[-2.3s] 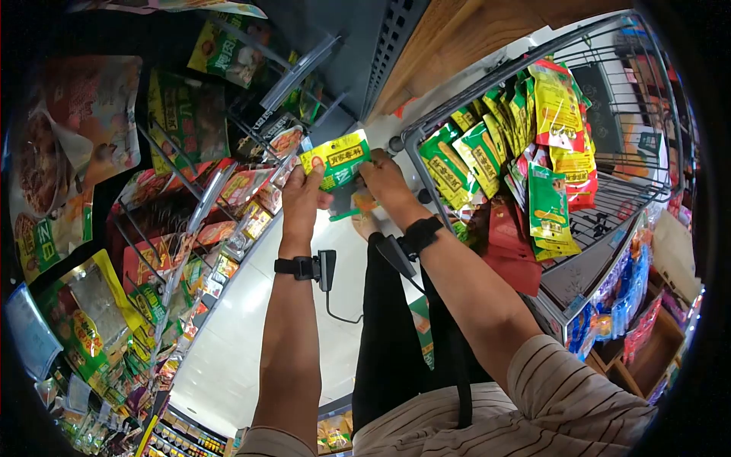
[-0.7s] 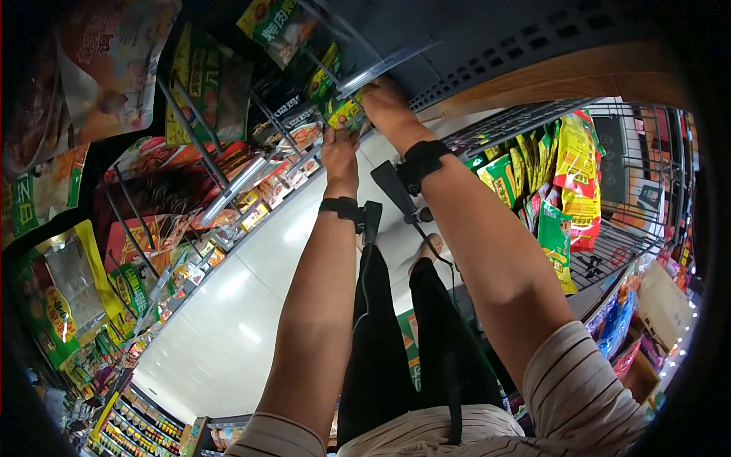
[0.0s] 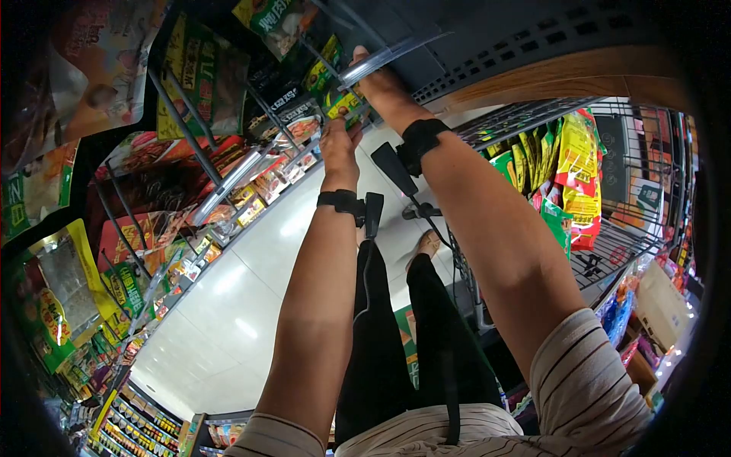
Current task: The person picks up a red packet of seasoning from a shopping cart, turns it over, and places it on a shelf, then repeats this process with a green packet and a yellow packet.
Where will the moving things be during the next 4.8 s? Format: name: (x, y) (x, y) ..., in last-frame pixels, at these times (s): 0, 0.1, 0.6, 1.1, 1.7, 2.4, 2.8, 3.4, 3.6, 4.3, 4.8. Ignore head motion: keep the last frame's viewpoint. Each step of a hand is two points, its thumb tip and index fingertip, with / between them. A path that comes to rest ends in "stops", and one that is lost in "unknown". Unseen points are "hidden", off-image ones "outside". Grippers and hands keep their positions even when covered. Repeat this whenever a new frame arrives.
green and yellow seasoning packet: (343, 106) (342, 106) (343, 104) (341, 104) (342, 105) (342, 107) (338, 106) (336, 107) (336, 106) (329, 95) hidden
left hand: (337, 111)/(346, 109) (337, 110)/(346, 109) (340, 109)/(344, 105) (334, 108)/(339, 104) (331, 110)/(341, 107) (331, 110)/(341, 107) (329, 109)/(338, 105) (336, 105)/(338, 98) (336, 105)/(337, 98) (323, 104)/(315, 101) (342, 148)/(341, 143)
right hand: (357, 52)/(356, 66) (357, 51)/(356, 68) (357, 49)/(358, 65) (353, 54)/(351, 66) (353, 52)/(352, 68) (350, 56)/(354, 72) (343, 55)/(355, 70) (343, 57)/(354, 69) (342, 56)/(351, 69) (338, 57)/(348, 65) (319, 87)/(323, 89)

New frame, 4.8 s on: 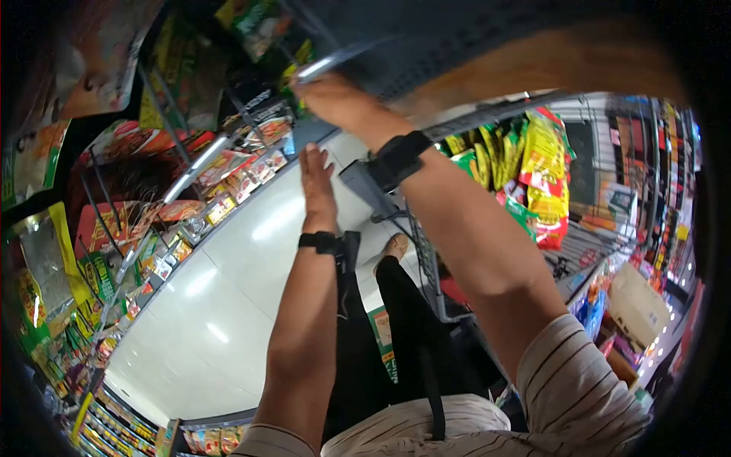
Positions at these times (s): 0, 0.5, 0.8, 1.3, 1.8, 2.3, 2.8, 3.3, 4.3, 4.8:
green and yellow black sesame packet: (520, 217) (520, 217) (520, 217) (520, 217) (520, 217) (520, 217) (522, 237) (528, 259) (526, 267) (524, 271)
left hand: (308, 146)/(309, 142) (343, 240)/(339, 228) (510, 253)/(499, 234) (513, 309)/(518, 280) (494, 352)/(490, 337) (523, 293)/(517, 280) (530, 259)/(525, 246) (585, 290)/(581, 271) (574, 342)/(573, 323) (562, 346)/(564, 326)
right hand: (288, 86)/(292, 89) (495, 223)/(466, 210) (621, 209)/(606, 194) (597, 248)/(586, 242) (585, 250)/(575, 245) (589, 253)/(579, 248) (579, 275)/(572, 269) (575, 299)/(589, 272) (608, 308)/(587, 301) (616, 317)/(591, 318)

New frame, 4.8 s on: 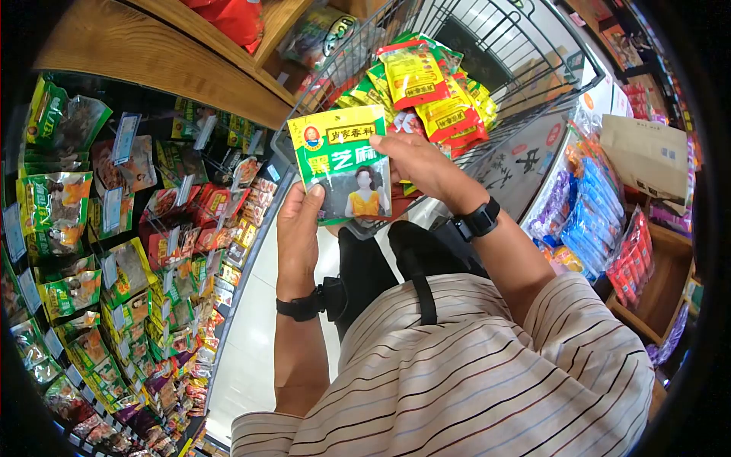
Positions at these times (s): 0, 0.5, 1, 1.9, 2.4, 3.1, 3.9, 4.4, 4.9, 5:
green and yellow black sesame packet: (343, 165) (317, 162) (285, 180) (272, 182) (258, 186) (238, 195) (241, 195) (254, 185) stops
left hand: (318, 188)/(322, 176) (325, 195)/(314, 167) (286, 204)/(287, 187) (286, 215)/(282, 198) (270, 219)/(270, 203) (245, 222)/(248, 211) (249, 216)/(246, 213) (253, 201)/(246, 196) (253, 191)/(256, 188) (253, 186)/(256, 183)
right hand: (374, 140)/(367, 159) (330, 189)/(326, 176) (337, 171)/(334, 168) (311, 191)/(307, 190) (293, 197)/(288, 195) (268, 218)/(263, 205) (246, 212)/(254, 195) (266, 182)/(263, 186) (279, 177)/(280, 172) (275, 174)/(276, 168)

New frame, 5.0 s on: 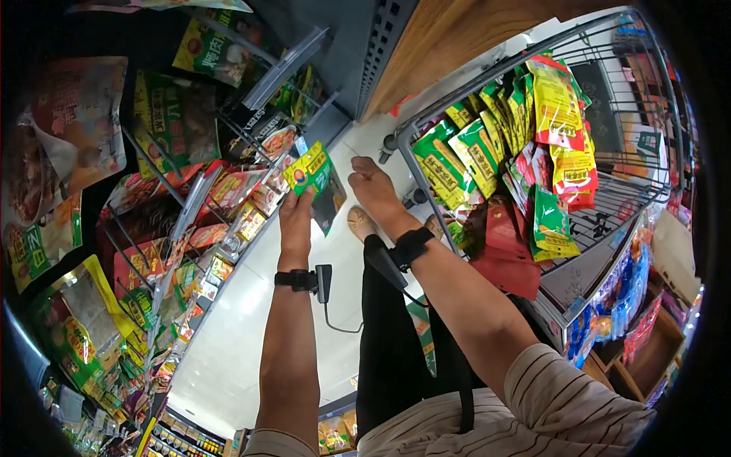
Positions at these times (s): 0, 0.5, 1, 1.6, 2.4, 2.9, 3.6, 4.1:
green and yellow black sesame packet: (316, 186) (315, 144) (314, 120) (309, 111) (280, 93) (278, 86) hidden hidden
left hand: (310, 187)/(311, 179) (313, 151)/(311, 142) (310, 130)/(307, 123) (305, 124)/(307, 118) (282, 133)/(305, 118) (274, 120)/(297, 100) (330, 206)/(325, 190) (496, 212)/(484, 196)
right hand: (353, 174)/(351, 163) (325, 116)/(332, 112) (333, 111)/(335, 110) (328, 119)/(327, 119) (292, 95)/(296, 84) (281, 87)/(281, 86) (297, 204)/(293, 195) (514, 262)/(499, 257)

